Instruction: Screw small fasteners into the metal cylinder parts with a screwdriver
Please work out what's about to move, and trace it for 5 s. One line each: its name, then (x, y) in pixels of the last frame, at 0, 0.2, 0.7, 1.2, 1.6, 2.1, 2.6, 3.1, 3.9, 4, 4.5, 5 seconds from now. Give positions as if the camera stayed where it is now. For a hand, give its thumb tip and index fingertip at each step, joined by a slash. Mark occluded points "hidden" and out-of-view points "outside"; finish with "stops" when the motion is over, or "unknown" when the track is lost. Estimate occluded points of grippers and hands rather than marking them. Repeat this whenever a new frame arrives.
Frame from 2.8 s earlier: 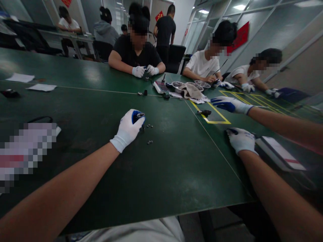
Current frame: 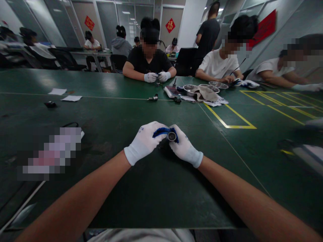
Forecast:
left hand: (166, 134)/(169, 131) (170, 137)/(171, 137) (168, 138)/(169, 138) (168, 138)/(168, 137) (155, 128)/(159, 122) (160, 130)/(162, 127) (170, 139)/(172, 138) (172, 139)/(169, 138) (162, 133)/(163, 130) (162, 133)/(162, 132) (162, 131)/(164, 128) (169, 138)/(170, 138)
right hand: (170, 142)/(168, 136) (168, 142)/(167, 136) (166, 142)/(164, 135) (166, 142)/(164, 132) (171, 137)/(171, 129) (168, 138)/(167, 132) (165, 141)/(168, 137) (165, 141)/(168, 138) (165, 138)/(169, 132) (162, 138)/(169, 133) (165, 134)/(166, 130) (166, 141)/(169, 138)

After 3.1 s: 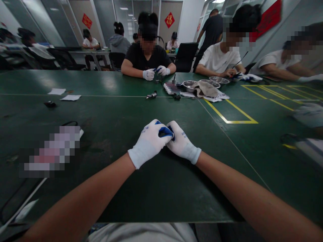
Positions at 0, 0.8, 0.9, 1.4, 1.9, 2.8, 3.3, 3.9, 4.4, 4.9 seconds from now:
metal cylinder with shaft: (171, 134) (171, 133) (170, 133) (171, 127) (172, 133) (172, 131) (174, 131) (176, 129) stops
black plastic end cap: hidden hidden hidden hidden hidden hidden (168, 134) (169, 132) (170, 132) (170, 126)
left hand: (170, 135)/(168, 134) (161, 130)/(162, 127) (161, 130)/(161, 129) (161, 128)/(163, 125) (167, 134)/(169, 134) (167, 131)/(165, 125) (172, 138)/(170, 133) (173, 137)/(173, 133) (173, 136)/(173, 136) (172, 129)/(175, 126)
right hand: (163, 138)/(167, 134) (163, 134)/(168, 128) (160, 135)/(167, 129) (164, 130)/(165, 127) (165, 138)/(168, 134) (165, 136)/(168, 133) (173, 123)/(174, 126) (176, 119)/(176, 122) (177, 118)/(179, 120) unknown

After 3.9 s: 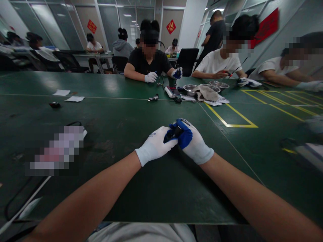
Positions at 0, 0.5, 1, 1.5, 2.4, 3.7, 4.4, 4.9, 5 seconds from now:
metal cylinder with shaft: (177, 132) (178, 131) (178, 130) (191, 121) (175, 126) (171, 134) (172, 136) (178, 138) (178, 138)
black plastic end cap: (171, 134) (171, 134) (171, 129) (167, 123) (145, 98) hidden hidden hidden hidden
left hand: (174, 139)/(175, 136) (175, 139)/(175, 138) (173, 131)/(177, 128) (165, 125)/(166, 120) (147, 100)/(143, 95) (165, 142)/(170, 135) (169, 145)/(173, 137) (172, 147)/(175, 137) (172, 147)/(175, 137)

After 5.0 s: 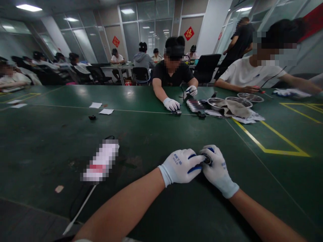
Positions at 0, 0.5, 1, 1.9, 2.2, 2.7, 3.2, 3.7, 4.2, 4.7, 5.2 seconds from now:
metal cylinder with shaft: (207, 160) (206, 159) (205, 160) (203, 157) (203, 157) (202, 158) (203, 160) (203, 159) (201, 157) stops
left hand: (201, 170)/(203, 159) (202, 170)/(204, 160) (203, 170)/(205, 161) (200, 167)/(204, 158) (198, 166)/(203, 156) (199, 169)/(203, 158) (200, 170)/(202, 162) (200, 172)/(203, 160) (195, 162)/(198, 152) (183, 131)/(181, 124) (176, 120)/(169, 114)
right hand: (201, 157)/(199, 157) (202, 158)/(198, 157) (201, 158)/(197, 157) (199, 157)/(196, 156) (198, 157)/(196, 156) (197, 159)/(195, 158) (198, 160)/(195, 160) (200, 161)/(195, 159) (198, 159)/(196, 158) (197, 152)/(195, 148) (196, 153)/(195, 150)

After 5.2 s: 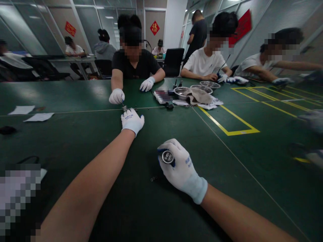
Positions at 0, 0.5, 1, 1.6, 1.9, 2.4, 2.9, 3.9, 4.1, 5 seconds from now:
metal cylinder with shaft: (168, 157) (167, 158) (166, 159) (172, 151) (174, 146) (165, 143) (140, 138) (143, 137) stops
bunch of small metal fasteners: (135, 111) (135, 111) hidden hidden hidden (150, 166) (148, 172) (148, 172) (148, 172) (151, 169)
left hand: (142, 116)/(134, 111) (152, 120)/(150, 117) (146, 108)/(137, 103) (162, 129)/(160, 121) (161, 147)/(162, 135) (155, 154)/(155, 138) (147, 143)/(144, 135) (149, 143)/(146, 135) stops
right hand: (161, 155)/(159, 152) (162, 156)/(159, 154) (161, 158)/(158, 156) (163, 150)/(162, 149) (166, 145)/(165, 143) (157, 142)/(157, 134) (156, 145)/(154, 143) (174, 143)/(169, 141) (171, 147)/(169, 146) (168, 143)/(167, 142)

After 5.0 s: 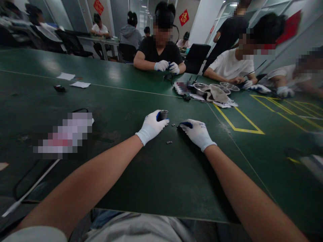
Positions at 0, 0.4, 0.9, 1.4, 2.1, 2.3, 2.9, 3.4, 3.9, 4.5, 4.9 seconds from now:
metal cylinder with shaft: (164, 115) (164, 115) (164, 115) (164, 115) (164, 116) (165, 116) (164, 116) (164, 116) (164, 117) (165, 116) (170, 118)
bunch of small metal fasteners: (176, 126) (177, 125) (176, 125) (176, 125) (176, 125) (175, 124) (176, 124) hidden hidden (263, 132) (263, 132)
right hand: (180, 126)/(179, 125) (179, 125)/(178, 125) (178, 125)/(177, 126) (178, 126)/(176, 125) (180, 125)/(175, 123) (179, 126)/(174, 123) (177, 125)/(172, 124) (219, 125)/(217, 126) unknown

